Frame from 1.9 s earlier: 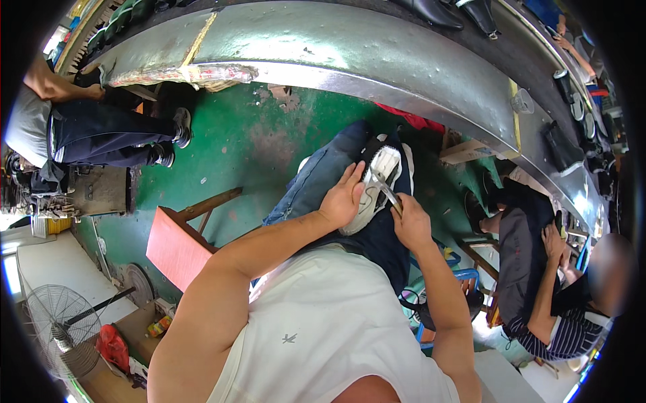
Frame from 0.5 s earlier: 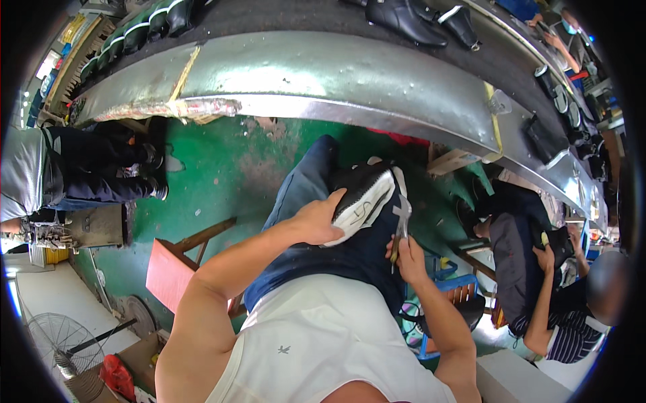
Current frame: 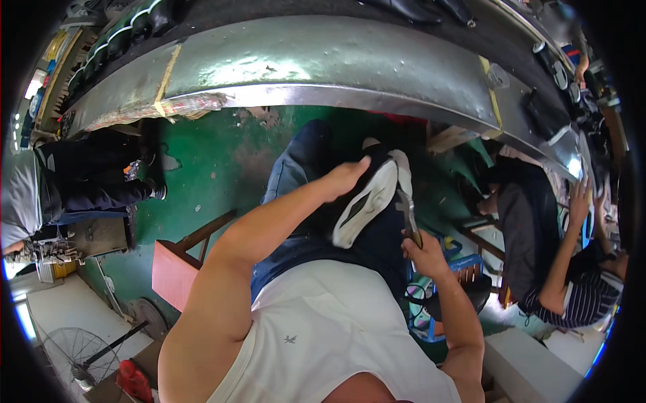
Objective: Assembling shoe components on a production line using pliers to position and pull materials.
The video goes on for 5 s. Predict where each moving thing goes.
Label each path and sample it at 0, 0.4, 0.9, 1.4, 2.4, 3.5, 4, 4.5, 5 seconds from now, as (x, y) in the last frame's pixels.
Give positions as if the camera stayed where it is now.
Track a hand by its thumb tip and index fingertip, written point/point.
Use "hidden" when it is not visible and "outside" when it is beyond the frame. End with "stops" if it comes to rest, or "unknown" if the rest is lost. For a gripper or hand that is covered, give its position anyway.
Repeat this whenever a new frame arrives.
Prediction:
metal lasting pliers: (410, 217) (391, 218) (392, 216) (390, 222) (404, 201) (381, 232) (377, 232) (396, 233) (414, 216)
black ankle boot with white insole: (363, 199) (371, 204) (374, 205) (375, 193) (376, 189) (372, 197) (372, 196) (376, 197) (372, 193)
left hand: (369, 159)/(370, 172) (354, 190)/(358, 183) (359, 204)/(358, 184) (365, 221)/(364, 176) (370, 196)/(381, 173) (380, 203)/(369, 167) (379, 201)/(369, 166) (361, 229)/(354, 187) (386, 176)/(372, 170)
right hand: (405, 243)/(404, 236) (402, 240)/(401, 222) (414, 231)/(421, 225) (403, 228)/(400, 214) (402, 215)/(398, 224) (390, 255)/(395, 259) (385, 249)/(390, 241) (400, 253)/(407, 250) (414, 228)/(404, 231)

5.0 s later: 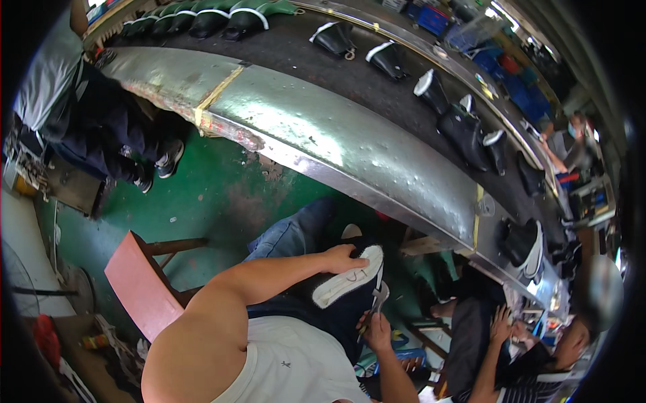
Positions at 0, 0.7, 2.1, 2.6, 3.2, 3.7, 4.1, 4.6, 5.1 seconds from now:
metal lasting pliers: (378, 304) (440, 146) (417, 118) (436, 134) (389, 272) (374, 300) (379, 296) (378, 283) (360, 272)
black ankle boot with white insole: (348, 275) (309, 37) (359, 83) stops
black ankle boot with white insole marked 2: (334, 39) hidden (355, 54) (358, 24) (342, 270) (337, 282) (343, 287) (341, 285) (334, 282)
left hand: (367, 264)/(354, 255) (366, 64)/(367, 39) (360, 40)/(353, 46) (341, 14)/(353, 21) (341, 234)/(348, 202) (356, 249)/(362, 237) (364, 265)/(369, 244) (361, 263)/(369, 242) (354, 249)/(355, 237)
right hand: (376, 314)/(365, 314) (435, 153)/(428, 157) (413, 118)/(409, 123) (441, 133)/(425, 136) (360, 300)/(366, 271) (361, 320)/(361, 308) (369, 312)/(363, 305) (370, 302)/(370, 299) (362, 299)/(366, 292)

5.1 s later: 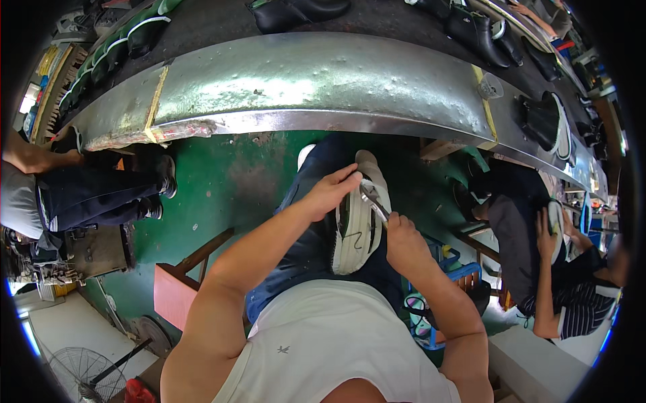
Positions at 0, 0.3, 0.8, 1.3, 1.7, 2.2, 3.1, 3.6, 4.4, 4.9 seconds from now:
metal lasting pliers: (376, 205) (390, 187) (384, 219) (383, 238) (366, 227) (357, 225) (379, 178) (369, 196) (409, 226) (404, 232)
black ankle boot with white insole marked 2: (355, 224) (354, 221) (353, 224) (354, 217) (359, 221) (347, 204) (354, 205) (356, 211) (358, 194) (364, 216)
left hand: (360, 183)/(358, 168) (356, 184)/(356, 171) (337, 239)/(332, 203) (351, 250)/(325, 211) (351, 247)/(335, 213) (321, 200)/(325, 199) (347, 214)/(348, 189) (345, 228)/(328, 203) (348, 204)/(343, 162) (370, 214)/(371, 193)
right hand: (390, 234)/(391, 224) (389, 226)/(391, 223) (371, 244)/(378, 237) (394, 260)/(395, 243) (394, 247)/(394, 237) (369, 236)/(370, 227) (380, 205)/(388, 208) (378, 215)/(386, 219) (401, 245)/(396, 237) (401, 259)/(399, 256)

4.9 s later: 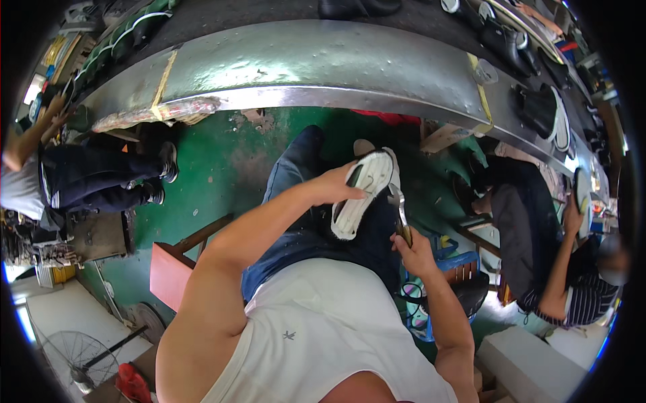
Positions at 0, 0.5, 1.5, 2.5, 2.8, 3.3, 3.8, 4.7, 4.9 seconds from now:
metal lasting pliers: (401, 213) (383, 217) (372, 210) (372, 197) (395, 200) (373, 185) (370, 224) (357, 238) (362, 244)
left hand: (365, 191)/(367, 172) (349, 206)/(349, 203) (356, 195)/(343, 167) (349, 191)/(349, 161) (356, 189)/(362, 166) (359, 194)/(337, 166) (361, 193)/(349, 167) (357, 193)/(347, 166) (358, 200)/(342, 169)
right hand: (397, 239)/(396, 237) (394, 242)/(393, 216) (372, 232)/(373, 229) (374, 217)/(377, 211) (396, 216)/(391, 224) (378, 201)/(383, 207) (382, 238)/(386, 230) (365, 255)/(365, 246) (374, 263)/(377, 254)

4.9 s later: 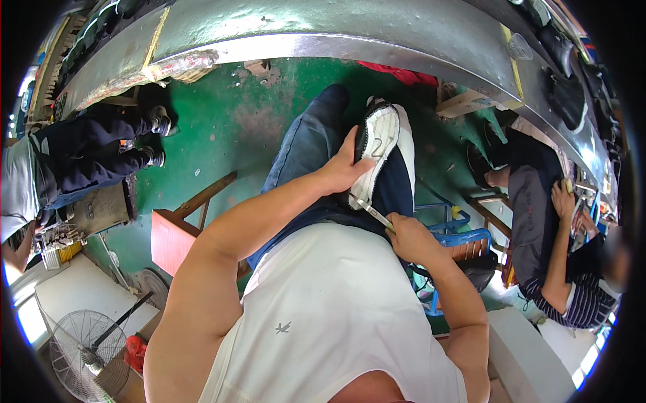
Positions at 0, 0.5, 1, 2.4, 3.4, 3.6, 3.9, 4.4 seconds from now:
metal lasting pliers: (373, 212) (399, 185) (401, 193) (405, 158) (414, 160) (403, 164) (405, 166) (406, 182)
black ankle boot with white insole marked 2: (372, 154) (380, 154) (376, 155) (382, 160) (384, 166) (383, 159) (383, 159) (392, 163)
left hand: (372, 164)/(355, 128) (365, 198)/(349, 151) (364, 192)/(354, 152) (378, 130)/(380, 131) (384, 126)/(390, 141) (379, 125)/(379, 137) (384, 125)/(385, 124) (396, 154)/(410, 134)
right hand: (386, 232)/(389, 222) (394, 205)/(392, 202) (399, 217)/(402, 214) (407, 184)/(408, 174) (420, 184)/(427, 180) (399, 184)/(402, 180) (402, 185)/(393, 180) (398, 195)/(391, 196)

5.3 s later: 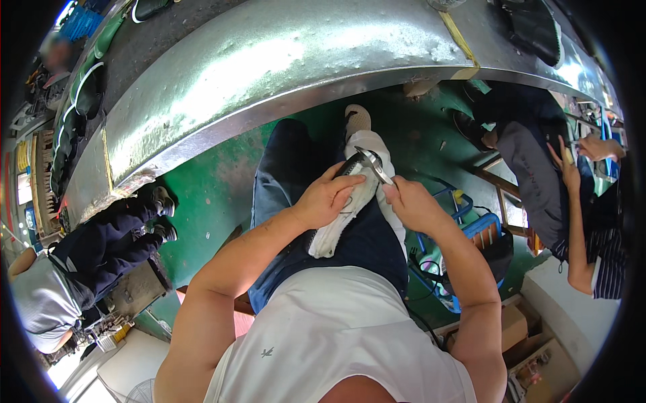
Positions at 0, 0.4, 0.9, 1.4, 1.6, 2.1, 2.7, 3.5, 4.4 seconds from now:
metal lasting pliers: (378, 169) (392, 165) (370, 147) (389, 150) (388, 148) (388, 160) (426, 154) (461, 182) (383, 264)
black ankle boot with white insole marked 2: (343, 205) (348, 202) (341, 207) (339, 209) (340, 205) (324, 201) outside outside hidden
left hand: (350, 192)/(365, 180) (350, 192)/(357, 163) (348, 177)/(347, 162) (360, 166)/(361, 174) (365, 171)/(356, 171) (326, 196)/(321, 169) outside (259, 220)/(245, 198) (284, 299)/(281, 292)
right hand: (388, 186)/(393, 194) (384, 183)/(394, 182) (357, 189)/(384, 158) (369, 181)/(383, 168) (370, 179)/(384, 166) (376, 192)/(392, 178) (421, 178)/(430, 165) (451, 206)/(461, 199) (389, 285)/(394, 270)

